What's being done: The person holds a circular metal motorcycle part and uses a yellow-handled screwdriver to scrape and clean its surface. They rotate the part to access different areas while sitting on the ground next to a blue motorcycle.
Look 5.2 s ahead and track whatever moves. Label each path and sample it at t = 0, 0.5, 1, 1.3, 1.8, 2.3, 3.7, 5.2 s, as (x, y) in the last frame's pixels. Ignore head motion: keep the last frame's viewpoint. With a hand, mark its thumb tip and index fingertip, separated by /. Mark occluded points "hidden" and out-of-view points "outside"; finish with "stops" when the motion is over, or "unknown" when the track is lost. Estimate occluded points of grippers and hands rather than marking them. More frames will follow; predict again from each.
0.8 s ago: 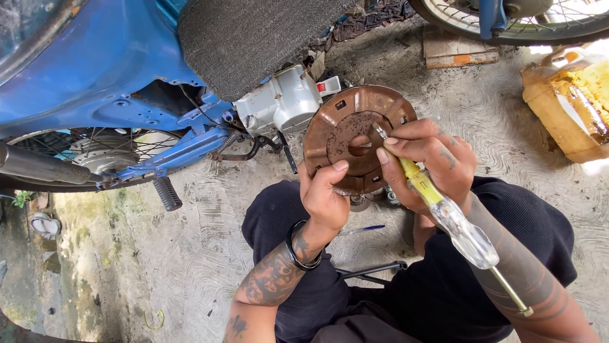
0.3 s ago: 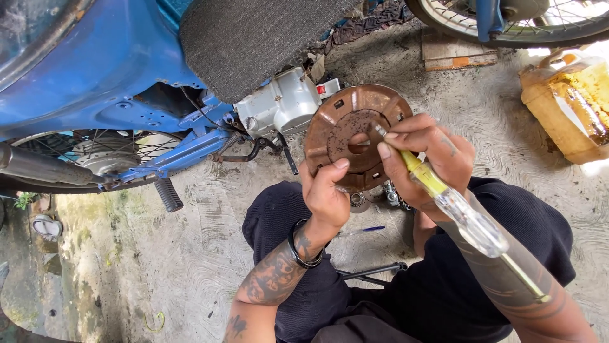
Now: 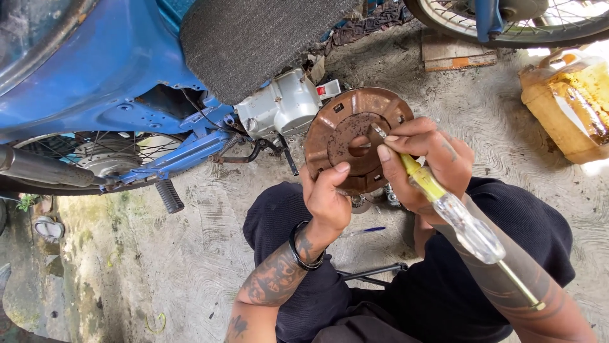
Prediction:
yellow and clear screwdriver: (451, 210) (450, 218) (455, 213) (452, 213) (453, 213) (443, 216) (447, 222) (459, 224)
left hand: (334, 170)/(324, 163) (333, 167)/(321, 156) (334, 168)/(323, 157) (335, 168)/(324, 158) (335, 170)/(324, 159) (331, 172)/(320, 162) (335, 173)/(328, 155) (332, 170)/(330, 148)
right hand: (380, 145)/(387, 148) (377, 147)/(382, 152) (375, 149)/(383, 153) (377, 148)/(383, 151) (377, 151)/(382, 153) (376, 158)/(380, 158) (377, 159)/(380, 160) (386, 152)/(391, 157)

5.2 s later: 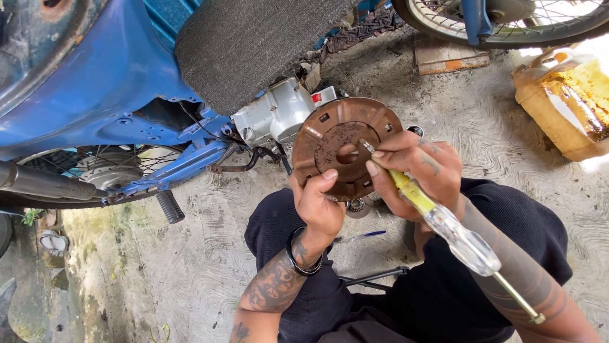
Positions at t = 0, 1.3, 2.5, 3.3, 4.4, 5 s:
round rusty metal clutch plate: (348, 149) (343, 147) (349, 147) (353, 149) (337, 160) (344, 142)
yellow and clear screwdriver: (445, 225) (434, 222) (438, 222) (531, 209) (458, 149) (456, 176)
left hand: (324, 175)/(320, 154) (332, 170)/(324, 154) (325, 179)/(317, 162) (329, 172)/(320, 138) (313, 170)/(313, 134) (365, 157)/(274, 98)
right hand: (372, 157)/(377, 161) (364, 159)/(368, 162) (372, 154)/(376, 159) (452, 143)/(459, 140) (368, 127)/(381, 119) (384, 122)/(398, 121)

